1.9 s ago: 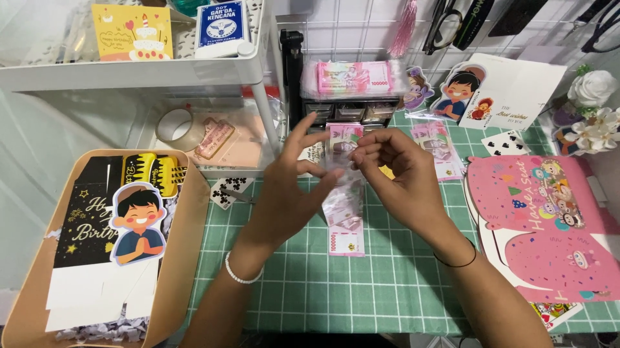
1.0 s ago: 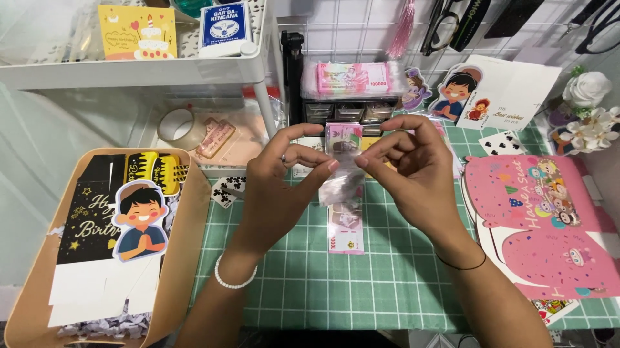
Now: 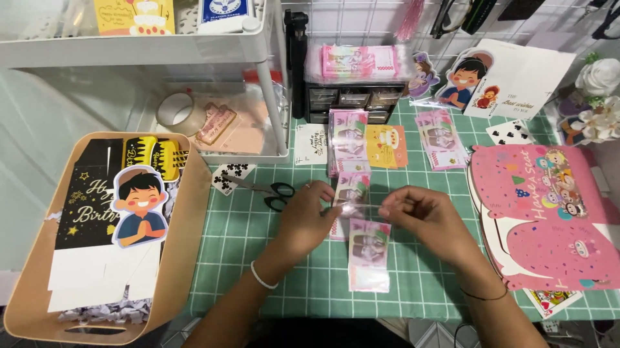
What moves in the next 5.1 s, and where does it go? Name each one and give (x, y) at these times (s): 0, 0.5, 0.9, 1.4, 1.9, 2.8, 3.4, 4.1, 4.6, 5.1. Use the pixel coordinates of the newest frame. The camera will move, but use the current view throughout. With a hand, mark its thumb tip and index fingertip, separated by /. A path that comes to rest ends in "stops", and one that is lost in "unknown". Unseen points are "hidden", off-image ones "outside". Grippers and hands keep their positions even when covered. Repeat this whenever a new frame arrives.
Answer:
pink banknote in clear sleeve: (369, 251) (357, 216) (355, 204) (353, 204) (354, 205) (353, 208) (354, 217) (350, 222) (372, 189) (352, 130)
folded chain of sleeved pink banknotes: (350, 164) (352, 147) (352, 141) (352, 144) (351, 145) (353, 147) (355, 153) (350, 155) (341, 136) (335, 162)
left hand: (340, 210)/(331, 197) (345, 159)/(340, 153) (329, 137)/(340, 133) (340, 164)/(335, 139) (339, 165)/(335, 141) (341, 158)/(337, 147) (343, 167)/(342, 158) (342, 159)/(342, 159) (333, 154)/(321, 179) (324, 153)/(316, 132)
right hand: (384, 216)/(385, 207) (367, 179)/(368, 172) (368, 162)/(369, 156) (367, 163)/(366, 157) (367, 164)/(370, 156) (364, 163)/(371, 147) (364, 162)/(367, 163) (349, 172)/(354, 159) (387, 188)/(384, 184) (364, 126)/(365, 119)

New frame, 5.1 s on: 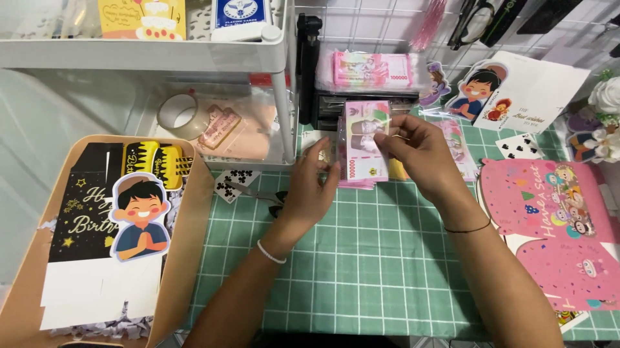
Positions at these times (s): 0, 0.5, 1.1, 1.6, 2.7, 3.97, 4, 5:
pink banknote in clear sleeve: (367, 141) (358, 149) (365, 140) (360, 139) (360, 155) stops
folded chain of sleeved pink banknotes: (349, 174) (351, 175) (353, 170) (354, 173) (356, 165) (354, 159) stops
left hand: (338, 165)/(330, 142) (338, 151)/(338, 138) (339, 151)/(338, 131) (337, 149)/(337, 130) (365, 187)/(335, 138) (357, 191)/(333, 138) (356, 192)/(331, 137) (370, 190)/(339, 136)
right hand: (380, 138)/(381, 131) (368, 145)/(382, 121) (367, 140)/(369, 123) (370, 133)/(375, 129) (371, 157)/(380, 137) (478, 188)/(451, 164) (532, 266)/(490, 197) (490, 233)/(455, 173)

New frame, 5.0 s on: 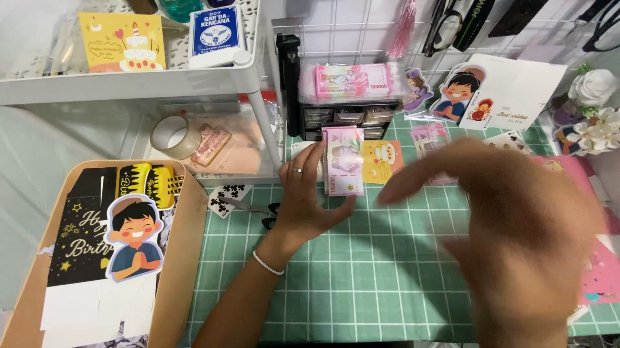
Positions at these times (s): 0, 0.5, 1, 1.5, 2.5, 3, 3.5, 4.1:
pink banknote in clear sleeve: (431, 141) (435, 153) (440, 153) (440, 153) (360, 227) (351, 233) (354, 263) (370, 279)
left hand: (356, 197)/(322, 147) (347, 193)/(331, 147) (337, 184)/(331, 151) (334, 181)/(331, 155) (215, 148)/(181, 149) (363, 241)/(351, 206) (346, 250)/(321, 212) outside
right hand: (433, 234)/(412, 178) (424, 151)/(454, 144) (435, 148)/(455, 135) (437, 148)/(465, 122) (379, 203)/(371, 193) (369, 206)/(362, 196) (358, 218)/(356, 224) (364, 251)/(360, 259)

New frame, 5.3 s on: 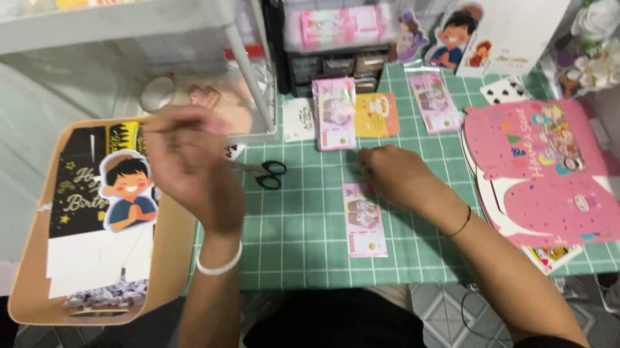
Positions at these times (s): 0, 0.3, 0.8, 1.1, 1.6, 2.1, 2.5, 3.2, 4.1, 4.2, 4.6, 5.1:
black-handled scissors: (252, 170) (252, 170) (254, 169) (258, 167) (268, 172) (321, 136) (349, 80) (372, 50) (368, 55) (366, 58) (343, 93) (312, 78)
left hand: (202, 125)/(203, 121) (173, 80)/(149, 61) (214, 81)/(213, 77) (215, 91)/(218, 85) (221, 96)/(218, 83) (216, 88)/(220, 83) (217, 96)/(218, 88) (220, 97)/(224, 91) (215, 84)/(211, 76) (214, 86)/(211, 78) (218, 92)/(215, 84) (216, 94)/(212, 85)
right hand: (371, 174)/(373, 175) (327, 188)/(321, 172) (266, 179)/(271, 172) (269, 180)/(271, 169) (287, 177)/(288, 176) (328, 143)/(332, 135) (371, 109)/(366, 76) (400, 77)/(393, 50) (393, 74)/(391, 74) (391, 75)/(390, 74) (371, 106)/(381, 106) (335, 94)/(350, 95)

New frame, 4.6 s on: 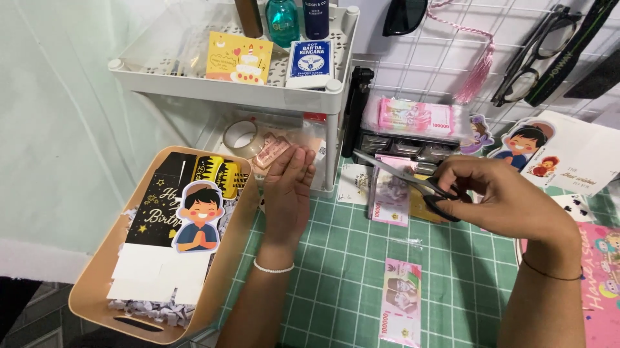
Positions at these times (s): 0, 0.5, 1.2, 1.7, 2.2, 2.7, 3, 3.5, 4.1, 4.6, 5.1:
black-handled scissors: (410, 180) (388, 163) (351, 152) stops
right hand: (436, 201)/(447, 205) (407, 185)/(421, 190) (368, 165)/(381, 171) (362, 163)/(379, 168) (370, 162)/(384, 165) (368, 162)/(385, 165) (365, 164)/(387, 165) (365, 166)/(387, 167) (369, 164)/(390, 168) stops

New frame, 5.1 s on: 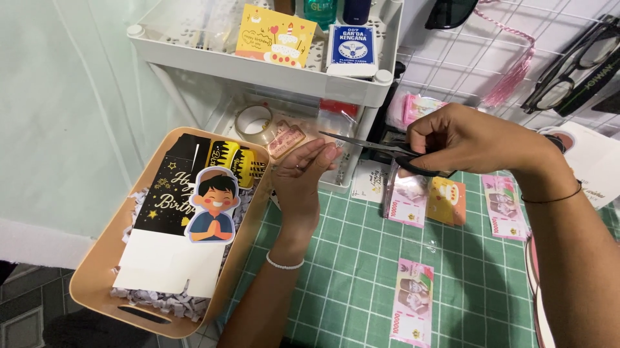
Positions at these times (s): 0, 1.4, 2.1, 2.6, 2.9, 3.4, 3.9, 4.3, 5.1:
pink banknote in clear sleeve: (413, 302) (413, 302) (413, 302) (413, 302) (413, 302) (410, 304) (416, 282) (397, 250) (388, 239)
black-handled scissors: (378, 147) hidden (308, 216) stops
piece of clear tape: (325, 142) (348, 216) (394, 211) (426, 207) (451, 191) (471, 196) (463, 192) (455, 178) (438, 179)
left hand: (331, 150)/(326, 140) (349, 220)/(351, 214) (380, 215)/(384, 204) (397, 226)/(393, 203) (422, 264)/(413, 246) (417, 255)/(412, 247) (437, 247)/(439, 216) (413, 215)/(416, 207) (399, 197)/(402, 194)
right hand: (411, 162)/(434, 170) (342, 230)/(343, 227) (401, 213)/(396, 206) (437, 208)/(435, 205) (464, 204)/(468, 186) (483, 199)/(505, 181) (470, 205)/(502, 173) (465, 179)/(470, 172) (447, 171)/(445, 172)

